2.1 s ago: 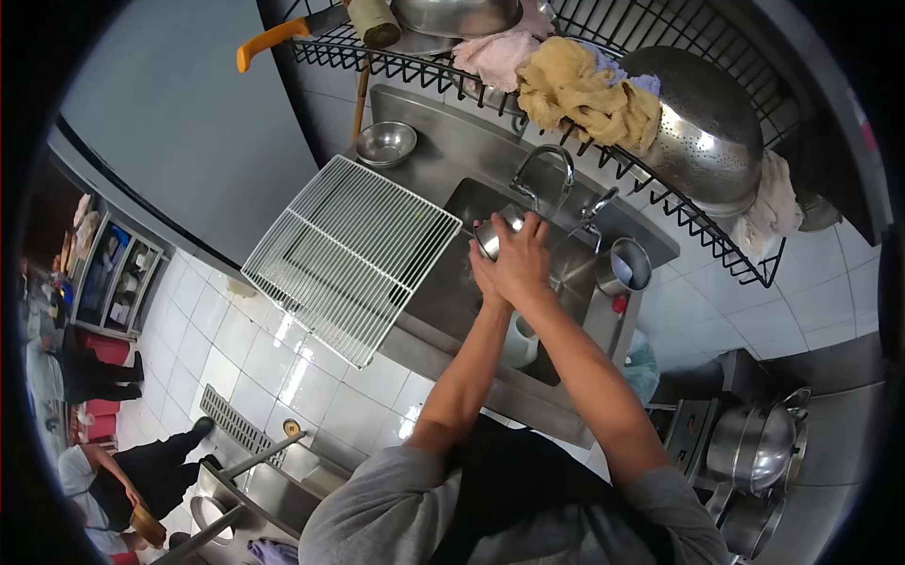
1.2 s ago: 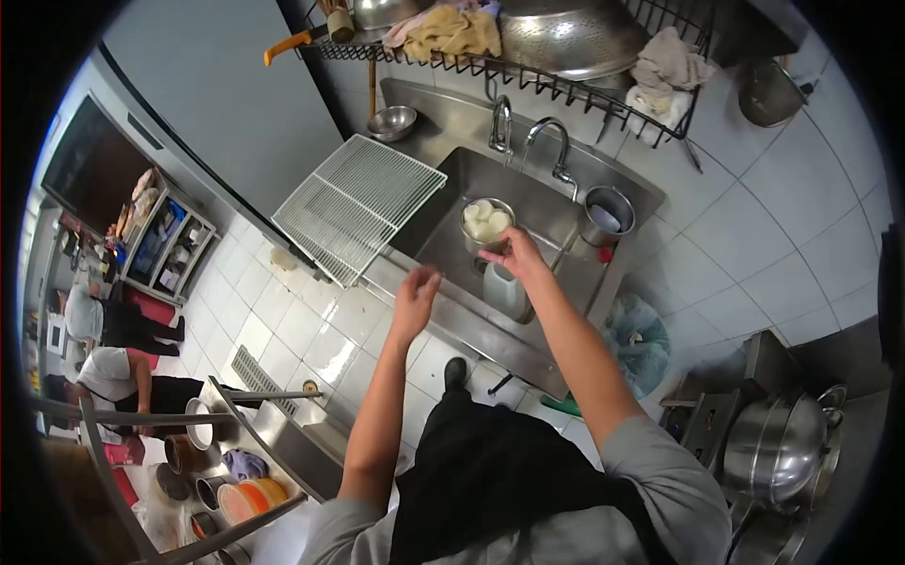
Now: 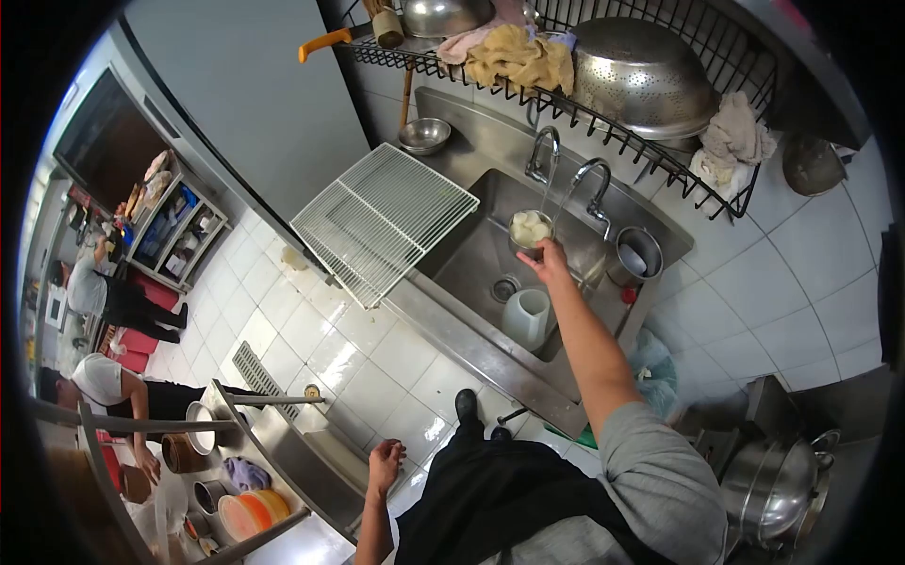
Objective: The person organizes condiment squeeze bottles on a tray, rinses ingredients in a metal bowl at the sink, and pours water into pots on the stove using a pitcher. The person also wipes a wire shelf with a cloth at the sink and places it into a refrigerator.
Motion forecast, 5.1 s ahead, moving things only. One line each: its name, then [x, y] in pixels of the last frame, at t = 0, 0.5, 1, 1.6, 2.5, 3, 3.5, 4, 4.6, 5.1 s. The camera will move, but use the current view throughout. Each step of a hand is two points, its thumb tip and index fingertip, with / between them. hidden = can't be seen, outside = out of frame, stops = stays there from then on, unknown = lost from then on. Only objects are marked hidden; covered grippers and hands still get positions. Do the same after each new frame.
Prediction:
small metal bowl of white slices: [532, 232] [499, 300] [428, 474] outside outside hidden hidden hidden hidden hidden
white plastic pitcher: [526, 318] [526, 318] [526, 318] [526, 318] [526, 318] [526, 318] [526, 318] [521, 300] [535, 301] [690, 340]
left hand: [398, 441]/[400, 441] [424, 449]/[427, 442] [431, 498]/[410, 484] outside outside outside [476, 464]/[479, 448] [528, 295]/[523, 293] [526, 290]/[526, 292] [689, 307]/[678, 309]
right hand: [537, 238]/[537, 227] [515, 311]/[514, 288] [445, 468]/[429, 442] outside [403, 549]/[405, 541] [495, 530]/[501, 522] [578, 536]/[581, 532] [596, 538]/[597, 537] [604, 532]/[601, 529] [596, 540]/[593, 540]

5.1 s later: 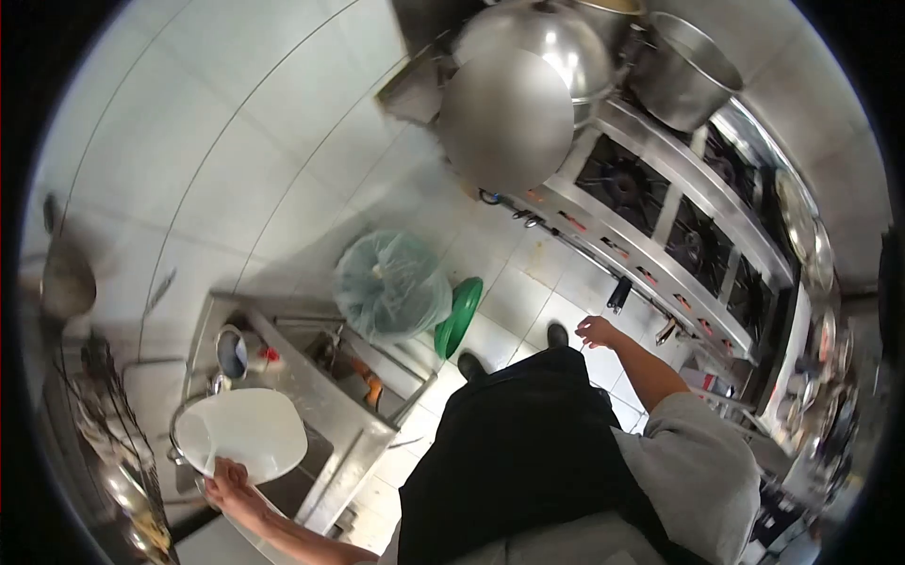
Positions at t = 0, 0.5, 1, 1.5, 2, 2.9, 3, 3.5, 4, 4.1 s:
white plastic pitcher: [243, 435] [478, 128] [680, 34] [677, 36] [660, 18] outside outside outside [246, 469] [267, 458]
left hand: [215, 458]/[222, 467] [428, 42]/[424, 106] outside [708, 28]/[696, 21] [692, 32]/[685, 15] [702, 2]/outside outside outside [236, 485]/[245, 480] [259, 456]/[265, 454]
right hand: [575, 329]/[578, 326] [635, 336]/[635, 337] [665, 343]/[661, 347] [652, 355]/[648, 360] [643, 352]/[637, 355] [637, 357]/[632, 360] [637, 354]/[632, 358] [639, 325]/[635, 327] [594, 304]/[592, 306] [581, 310]/[581, 313]

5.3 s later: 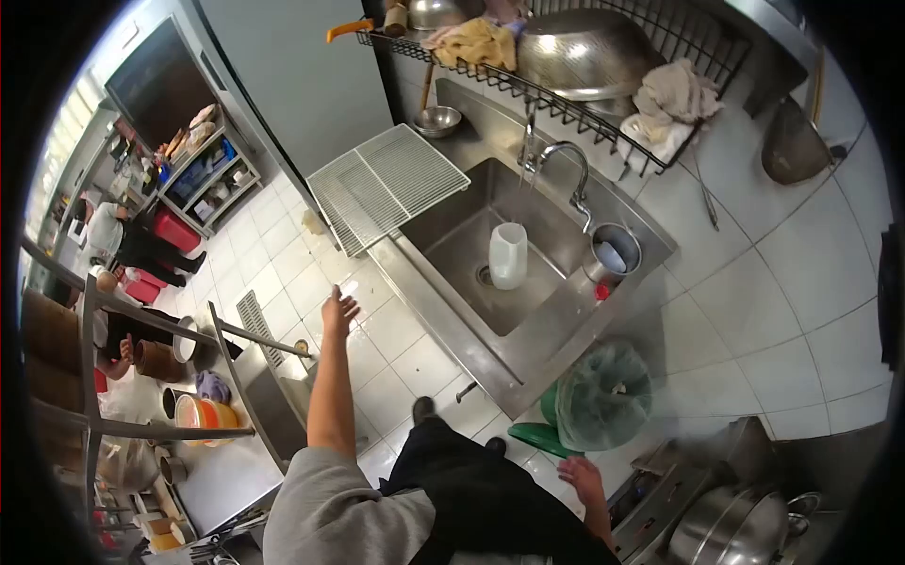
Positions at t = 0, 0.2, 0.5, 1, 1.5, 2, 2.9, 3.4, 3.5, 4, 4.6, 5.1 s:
white wire shelf: [386, 186] [386, 186] [372, 188] [339, 189] [337, 199] [347, 209] [339, 200] [332, 199] [332, 199] [330, 198] [323, 202] [321, 206]
yellow cloth: [474, 44] [474, 44] [474, 44] [474, 44] [474, 44] [474, 44] [497, 23] [357, 20] [317, 54] [363, 211] [335, 183] [314, 167]
left hand: [334, 282]/[342, 289] [326, 251]/[332, 262] [346, 231]/[358, 234] [323, 246]/[328, 229] [286, 250]/[301, 240] [298, 248]/[310, 242] [294, 244]/[310, 228] [295, 235]/[310, 229] [296, 237]/[311, 229] [299, 257]/[310, 239] [302, 257]/[309, 243] [304, 250]/[308, 244]
right hand: [575, 457]/[569, 456] [556, 388]/[549, 383] [421, 299]/[419, 300] [419, 268]/[419, 268] [467, 217]/[470, 215] [564, 44]/[580, 27] outside [390, 7]/[382, 1] [351, 42]/[345, 35] [361, 229]/[366, 225] [340, 199]/[344, 192] [332, 174]/[332, 166]

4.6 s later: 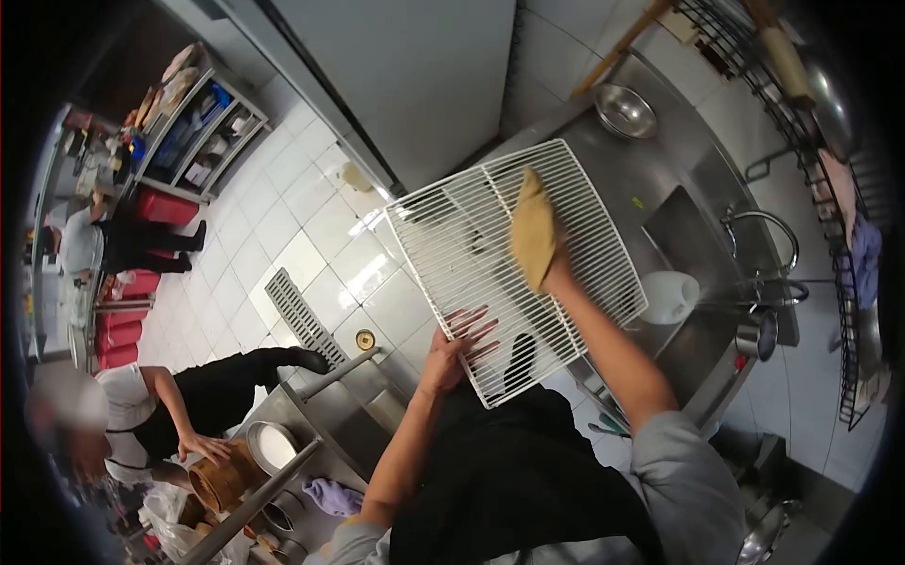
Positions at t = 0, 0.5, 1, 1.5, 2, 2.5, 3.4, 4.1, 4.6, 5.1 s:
white wire shelf: [518, 268] [511, 269] [488, 282] [504, 280] [522, 270] [485, 266] [300, 309] [278, 241] [256, 267] [275, 289]
yellow cloth: [533, 230] [480, 184] [434, 203] [596, 267] [611, 324] [645, 315] [834, 211] [790, 62] hidden hidden
glass refrigerator door: hidden hidden [262, 73] [262, 73] [262, 73] [262, 73] [262, 73] [262, 73] [293, 24] [261, 35]
left hand: [471, 343]/[467, 309] [466, 325]/[461, 306] [470, 339]/[462, 309] [456, 337]/[454, 300] [449, 309]/[452, 288] [401, 309]/[404, 295] [265, 326]/[269, 313] [248, 255]/[253, 247] [264, 293]/[258, 285] [269, 308]/[267, 300]
right hand: [517, 238]/[516, 221] [487, 181]/[486, 166] [442, 175]/[434, 176] [589, 266]/[581, 262] [595, 314]/[591, 312] [631, 307]/[627, 299] unknown

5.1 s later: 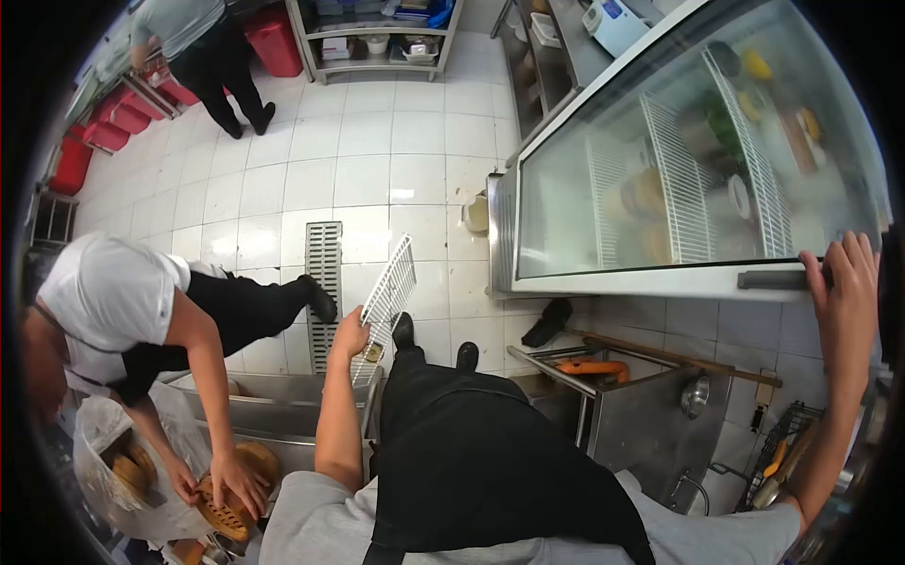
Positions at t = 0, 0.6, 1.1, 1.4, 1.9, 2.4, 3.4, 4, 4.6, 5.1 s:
white wire shelf: [383, 307] [384, 228] [538, 229] [622, 255] [646, 199] [622, 151] [643, 137] [684, 154] hidden hidden
glass refrigerator door: [679, 162] [535, 115] [469, 78] [452, 36] [452, 36] [452, 36] [452, 36] [497, 13] [536, 52] [575, 106]
left hand: [365, 321]/[363, 306] [355, 309]/[357, 294] [384, 294]/[390, 280] [439, 244]/[442, 238] [495, 210]/[496, 205] [504, 191]/[505, 187] [541, 243]/[536, 242] [318, 4]/[329, 11] [456, 104]/[453, 108] [457, 232]/[447, 228]
right hand: [817, 254]/[837, 265] [716, 47]/[735, 44] [792, 110]/[802, 100] [841, 255]/[849, 247] [841, 278]/[847, 270] [854, 265]/[859, 259] [833, 231]/[842, 244] [848, 288]/[853, 280] [647, 371]/[657, 359] [485, 517]/[481, 518]

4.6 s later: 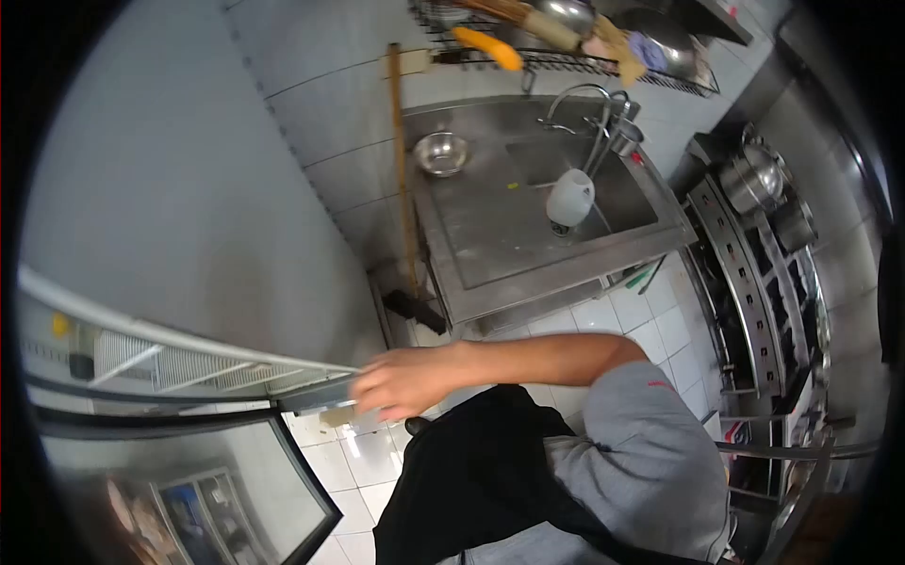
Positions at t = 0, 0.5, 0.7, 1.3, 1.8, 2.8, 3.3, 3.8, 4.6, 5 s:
glass refrigerator door: [191, 487] [213, 469] [226, 463] hidden hidden hidden hidden hidden hidden hidden
left hand: [262, 528]/[264, 522] [352, 503]/[352, 503] [373, 484]/[370, 485] [564, 245]/[563, 252] [681, 277]/[676, 281] [746, 325]/[740, 327] [798, 337]/[796, 340] [832, 302]/[827, 308] [825, 317]/[819, 322] [838, 315]/[834, 318]
right hand: [390, 411]/[374, 402] [622, 367]/[625, 367] [609, 352]/[610, 349] [642, 376]/[642, 382] [666, 394]/[660, 397] [711, 430]/[715, 432] [712, 424]/[714, 430] [732, 434]/[728, 441] [751, 405]/[746, 405] [753, 399]/[749, 400]

